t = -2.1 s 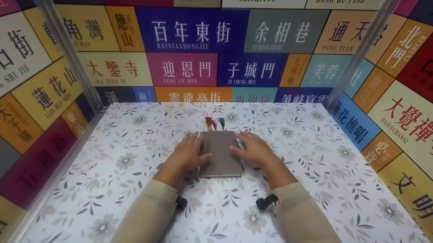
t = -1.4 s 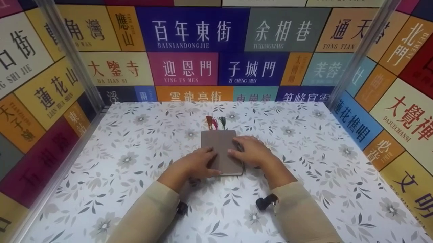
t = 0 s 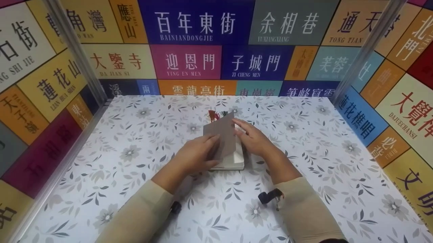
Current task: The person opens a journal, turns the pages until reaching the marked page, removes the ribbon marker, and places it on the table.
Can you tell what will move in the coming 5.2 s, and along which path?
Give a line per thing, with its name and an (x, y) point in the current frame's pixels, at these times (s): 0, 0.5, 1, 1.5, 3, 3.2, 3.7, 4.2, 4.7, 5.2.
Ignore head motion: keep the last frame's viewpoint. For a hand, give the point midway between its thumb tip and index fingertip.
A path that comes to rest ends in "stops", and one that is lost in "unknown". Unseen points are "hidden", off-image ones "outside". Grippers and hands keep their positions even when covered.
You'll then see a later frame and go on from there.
grey-brown hardcover journal: (224, 145) (222, 145) (221, 145) (214, 145) (203, 144) stops
left hand: (224, 146) (219, 141) (211, 135) (200, 130) (198, 145) (198, 147) (200, 150) stops
right hand: (238, 121) (235, 129) (232, 146) (232, 149) (230, 154) (229, 158) (230, 158) (231, 158) (232, 159) (236, 158)

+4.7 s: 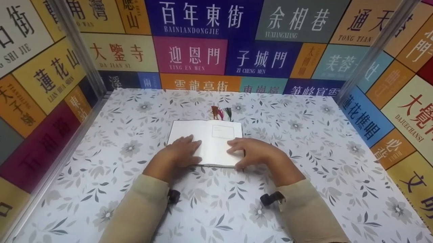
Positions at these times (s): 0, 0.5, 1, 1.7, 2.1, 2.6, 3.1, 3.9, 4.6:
right hand: (236, 157) (240, 157) (240, 154) (240, 148) (236, 137) (229, 131) (230, 131) (231, 137) (233, 155)

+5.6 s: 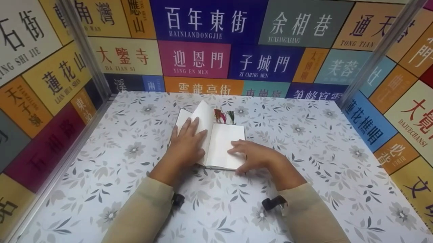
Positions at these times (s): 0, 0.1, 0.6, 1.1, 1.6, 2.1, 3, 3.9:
left hand: (208, 137) (208, 137) (209, 138) (208, 140) (207, 142) (206, 145) stops
right hand: (236, 159) (237, 159) (238, 159) (239, 159) (238, 159) (241, 158) (240, 159) (246, 160)

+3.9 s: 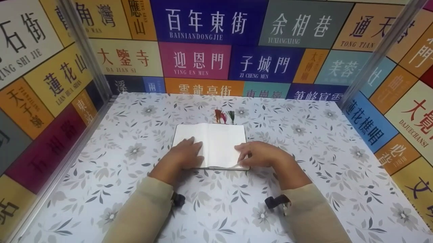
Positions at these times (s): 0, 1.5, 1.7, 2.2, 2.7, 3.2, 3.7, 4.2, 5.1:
yellow bookmark with tassel: hidden (221, 153) (221, 153) (221, 153) (221, 153) (221, 153) (221, 153) (221, 153) (213, 145)
left hand: (207, 146) (213, 150) (213, 149) (214, 150) (215, 143) (211, 133) (217, 141) (215, 143) unknown
right hand: (246, 161) (235, 138) (233, 138) (231, 137) (231, 135) (230, 139) (232, 141) (227, 137) (216, 137)

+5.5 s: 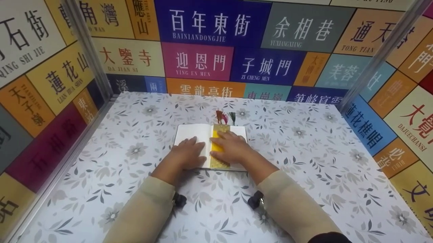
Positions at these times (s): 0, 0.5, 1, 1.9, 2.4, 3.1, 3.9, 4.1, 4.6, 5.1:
yellow bookmark with tassel: (221, 146) (226, 147) (235, 148) (240, 148) (241, 146) (253, 140) (268, 142) (267, 144) (264, 145) (263, 145)
right hand: (215, 142) (221, 143) (229, 143) (243, 136) (251, 134) (265, 128) (282, 130) (279, 132) (274, 130) (260, 127)

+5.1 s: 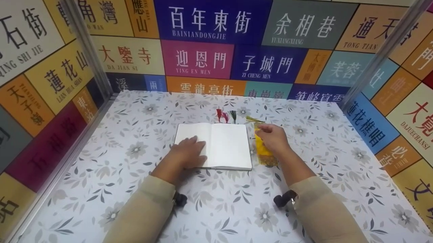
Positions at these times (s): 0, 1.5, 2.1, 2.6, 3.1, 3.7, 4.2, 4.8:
right hand: (261, 125) (240, 151) (243, 160) (244, 161) (247, 159) (249, 156) (248, 150) (241, 137)

